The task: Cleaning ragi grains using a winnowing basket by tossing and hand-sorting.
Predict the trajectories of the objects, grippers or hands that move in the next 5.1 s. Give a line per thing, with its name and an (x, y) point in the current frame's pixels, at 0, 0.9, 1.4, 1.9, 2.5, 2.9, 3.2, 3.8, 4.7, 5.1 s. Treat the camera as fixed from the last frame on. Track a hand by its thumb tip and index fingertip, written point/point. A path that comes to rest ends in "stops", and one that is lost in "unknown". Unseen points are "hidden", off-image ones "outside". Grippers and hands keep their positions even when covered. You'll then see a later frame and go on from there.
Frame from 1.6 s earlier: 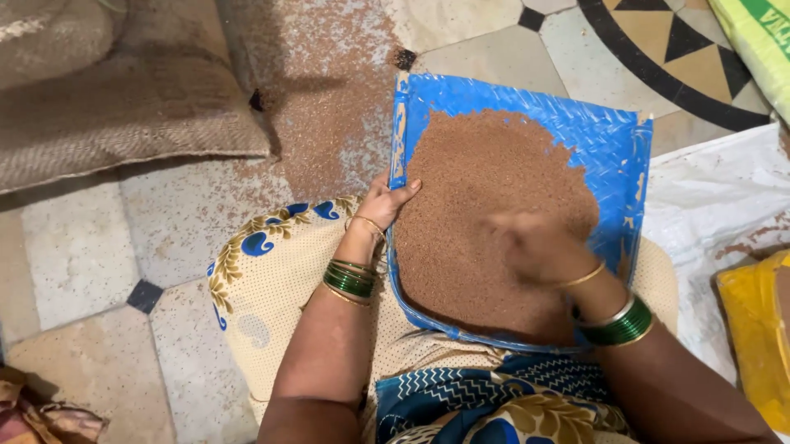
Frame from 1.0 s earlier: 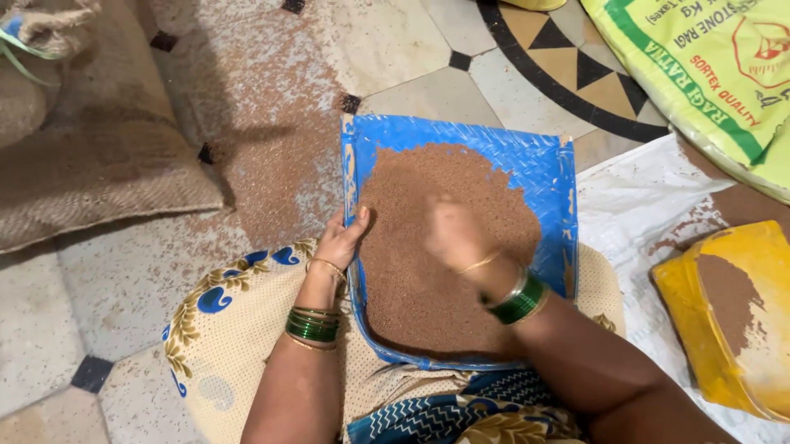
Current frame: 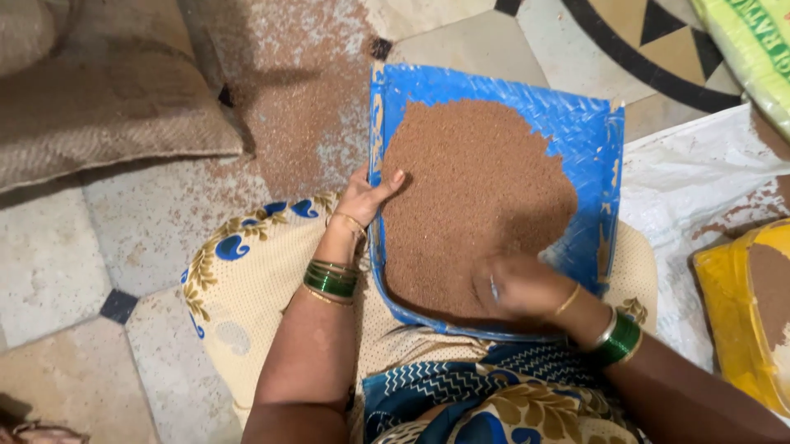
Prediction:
blue winnowing basket with ragi grains: (491, 203) (498, 201) (496, 199) (493, 200) (491, 197) (488, 201) (490, 203) (484, 200) (480, 207) (479, 215)
left hand: (403, 176)/(393, 155) (407, 176)/(390, 152) (408, 170)/(394, 149) (405, 174)/(389, 152) (406, 173)/(392, 150) (402, 169)/(394, 150) (403, 172)/(392, 151) (400, 173)/(384, 152) (398, 173)/(377, 151) (398, 182)/(384, 159)
right hand: (506, 287)/(491, 281) (444, 216)/(443, 222) (474, 199)/(470, 205) (475, 250)/(472, 241) (468, 241)/(469, 238) (517, 191)/(501, 203) (500, 192)/(499, 205) (493, 163)/(495, 151) (511, 154)/(510, 158) (605, 186)/(641, 162)

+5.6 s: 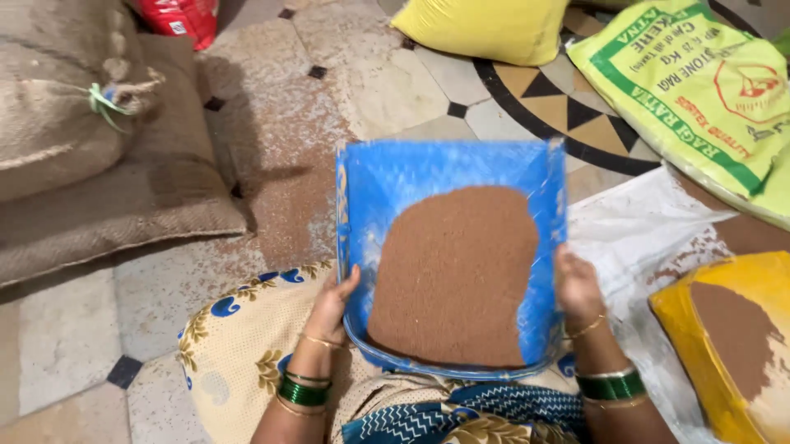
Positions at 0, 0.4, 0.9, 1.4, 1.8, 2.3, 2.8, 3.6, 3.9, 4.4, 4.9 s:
blue winnowing basket with ragi grains: (452, 259) (466, 211) (471, 185) (495, 249) (455, 259) (438, 255) (454, 269) (473, 253) (465, 228) (480, 244) (474, 266)
left hand: (357, 267)/(361, 253) (348, 237)/(354, 227) (341, 243)/(347, 236) (356, 291)/(361, 277) (356, 270)/(368, 269) (341, 254)/(363, 252) (353, 280)/(372, 277) (356, 266)/(372, 259) (353, 251)/(367, 247) (366, 279)/(374, 269) (364, 285)/(379, 271)
right hand: (567, 252)/(556, 273) (585, 233)/(569, 247) (579, 237)/(579, 226) (592, 292)/(586, 278) (549, 277)/(547, 274) (532, 246)/(527, 245) (550, 267)/(550, 263) (565, 271)/(561, 271) (572, 247)/(571, 241) (574, 274)/(573, 269) (565, 283)/(563, 286)

